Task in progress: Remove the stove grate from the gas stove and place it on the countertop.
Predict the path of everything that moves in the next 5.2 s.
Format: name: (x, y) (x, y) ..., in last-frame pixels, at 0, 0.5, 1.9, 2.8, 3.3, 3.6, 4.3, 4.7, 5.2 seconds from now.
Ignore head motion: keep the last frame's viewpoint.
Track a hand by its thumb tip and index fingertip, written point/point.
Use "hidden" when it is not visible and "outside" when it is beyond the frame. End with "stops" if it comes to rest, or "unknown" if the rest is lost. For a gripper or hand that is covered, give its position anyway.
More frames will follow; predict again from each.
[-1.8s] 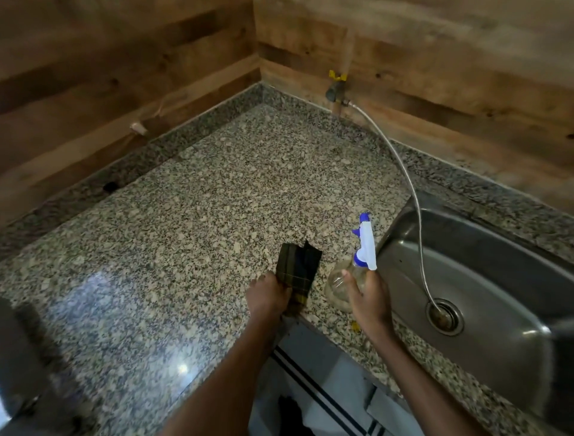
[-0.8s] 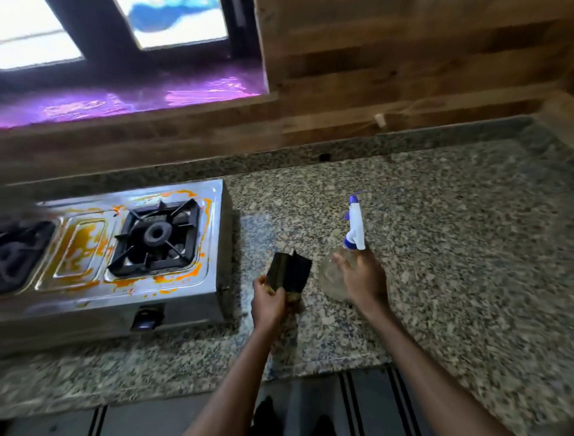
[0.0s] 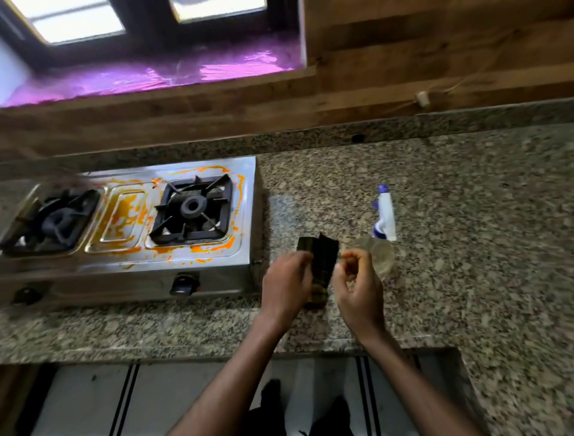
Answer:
dark and yellow checked cloth: (318, 265) (299, 265) stops
black square stove grate: (192, 210) (176, 210) (105, 205) (53, 196) (36, 179) outside outside outside outside
black square stove grate: (52, 223) (52, 223) (59, 224) (73, 218) outside outside outside outside outside
left hand: (306, 266)/(310, 258) (154, 238)/(153, 232) outside (3, 227)/(17, 226) outside outside outside outside outside
right hand: (339, 265)/(344, 258) (210, 229)/(217, 220) (138, 209)/(129, 205) (51, 204)/(105, 195) (62, 186)/(68, 175) outside/(10, 187) outside outside outside

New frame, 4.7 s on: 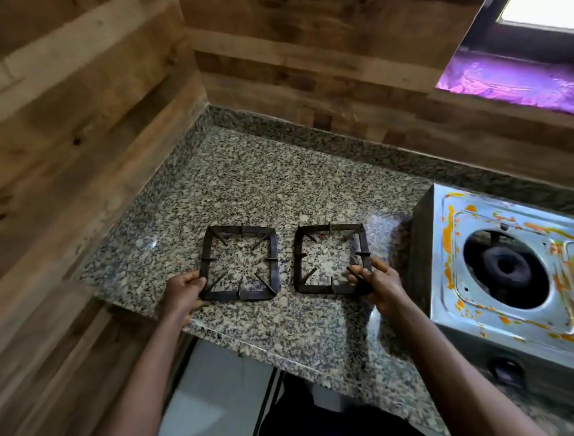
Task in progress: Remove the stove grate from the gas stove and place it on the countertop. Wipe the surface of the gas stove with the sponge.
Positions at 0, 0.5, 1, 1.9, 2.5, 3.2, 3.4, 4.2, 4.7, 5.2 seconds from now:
dark and yellow checked cloth: outside outside outside outside outside outside outside (571, 313) (560, 288) (558, 284)
left hand: (203, 282)/(202, 275) (227, 253)/(226, 242) outside outside outside outside outside outside outside/(569, 296) outside/(568, 294)
right hand: (358, 271)/(356, 264) (370, 268)/(372, 247) outside outside outside outside outside outside outside (572, 279)/(551, 250)

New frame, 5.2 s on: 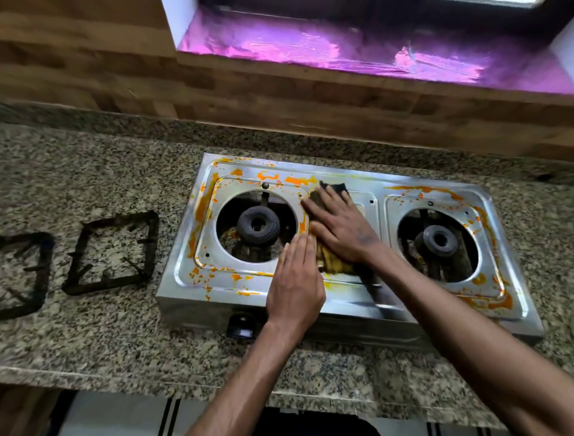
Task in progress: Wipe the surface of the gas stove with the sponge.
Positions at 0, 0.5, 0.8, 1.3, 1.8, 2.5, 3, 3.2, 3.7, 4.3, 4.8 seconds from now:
dark and yellow checked cloth: (332, 229) (346, 253) (353, 277) (423, 310) (480, 313) (483, 268) (452, 212) (407, 198) (384, 195) (355, 258) (353, 261)
left hand: (313, 269)/(308, 238) (310, 269)/(306, 237) (312, 266)/(306, 238) (370, 270)/(359, 243) (379, 271)/(363, 238) (378, 271)/(365, 236) (379, 270)/(369, 236) (378, 270)/(366, 236) (358, 248)/(339, 224) (329, 255)/(330, 233) (304, 277)/(296, 249)
right hand: (314, 223)/(307, 199) (328, 244)/(319, 219) (332, 266)/(329, 236) (409, 319)/(406, 287) (481, 287)/(491, 267) (482, 239)/(483, 216) (452, 186)/(456, 168) (403, 187)/(399, 165) (368, 195)/(369, 174) (336, 286)/(321, 252) (338, 241)/(334, 215)

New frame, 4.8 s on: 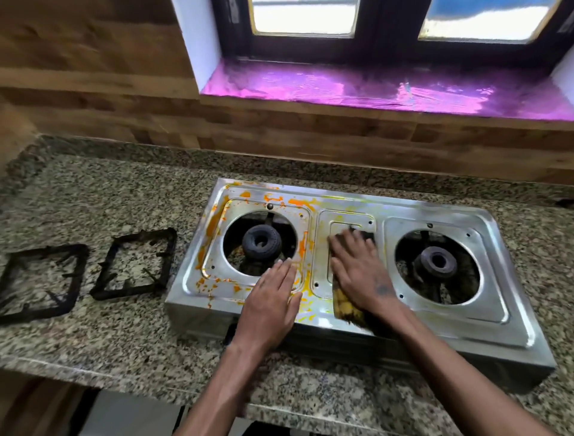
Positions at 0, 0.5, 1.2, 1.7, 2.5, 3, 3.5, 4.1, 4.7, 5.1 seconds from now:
dark and yellow checked cloth: (350, 279) (314, 268) (239, 285) (219, 279) (210, 238) (214, 210) (233, 192) (310, 207) (306, 216) (308, 234)
left hand: (299, 291)/(294, 264) (297, 270)/(295, 245) (264, 299)/(248, 271) (241, 286)/(223, 261) (213, 232)/(199, 219) (229, 220)/(223, 200) (245, 196)/(246, 179) (317, 226)/(325, 205) (321, 233)/(318, 211) (322, 252)/(316, 228)
right hand: (334, 258)/(332, 235) (302, 233)/(304, 209) (342, 271)/(341, 247) (342, 272)/(341, 249) (341, 273)/(339, 251) (340, 271)/(339, 249) (340, 270)/(339, 250) (339, 269)/(344, 246) (347, 260)/(353, 240) (351, 258)/(354, 242)

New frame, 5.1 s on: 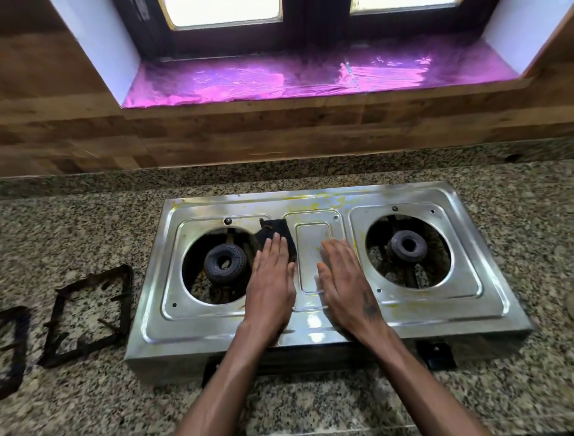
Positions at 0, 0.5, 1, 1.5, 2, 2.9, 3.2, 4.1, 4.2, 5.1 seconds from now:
dark and yellow checked cloth: (274, 245) (296, 282) (338, 256) (316, 278) (336, 302) (362, 298) (372, 300) (403, 317) (423, 322) outside
left hand: (291, 263)/(281, 236) (278, 284)/(280, 259) (276, 296)/(274, 270) (273, 297)/(274, 270) (272, 297)/(274, 271) (360, 338)/(370, 312) (389, 345)/(390, 314) (371, 327)/(366, 313) (376, 325)/(371, 309) (514, 321)/(498, 288)
right hand: (322, 264)/(323, 243) (311, 273)/(310, 247) (315, 256)/(323, 225) (299, 285)/(298, 249) (325, 312)/(317, 272) (437, 308)/(425, 292) (417, 319)/(407, 297) (416, 340)/(396, 309) (436, 325)/(419, 305) outside

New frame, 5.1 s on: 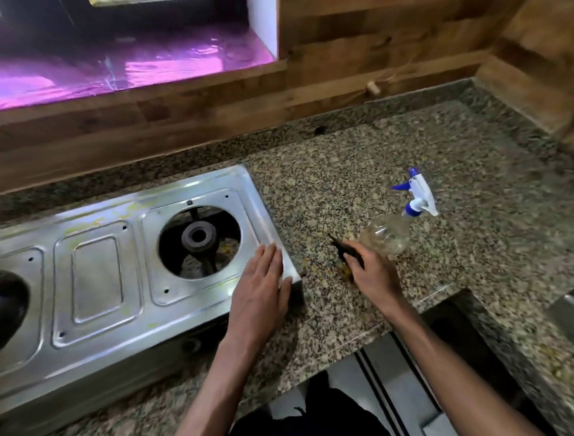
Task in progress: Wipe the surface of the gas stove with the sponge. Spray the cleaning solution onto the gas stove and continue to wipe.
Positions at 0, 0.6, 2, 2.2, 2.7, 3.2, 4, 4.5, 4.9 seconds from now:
dark and yellow checked cloth: (346, 256) (344, 265) (336, 282) stops
clear spray bottle with white and blue trigger: (399, 225) (399, 225) (397, 220) (391, 230) (375, 327) (284, 305) (204, 414) outside (80, 394)
left hand: (286, 278)/(276, 252) (352, 280)/(333, 268) (306, 254)/(296, 237) (280, 273)/(257, 255) (277, 277)/(256, 258) (192, 313)/(180, 291) (111, 353)/(94, 333) outside (73, 381)/(67, 351)
right hand: (346, 254)/(344, 240) (354, 272)/(361, 245) (386, 200)/(383, 193) (370, 201)/(363, 193) (328, 289)/(327, 292) (243, 242)/(245, 258) (120, 402)/(132, 389) outside (5, 328)/outside

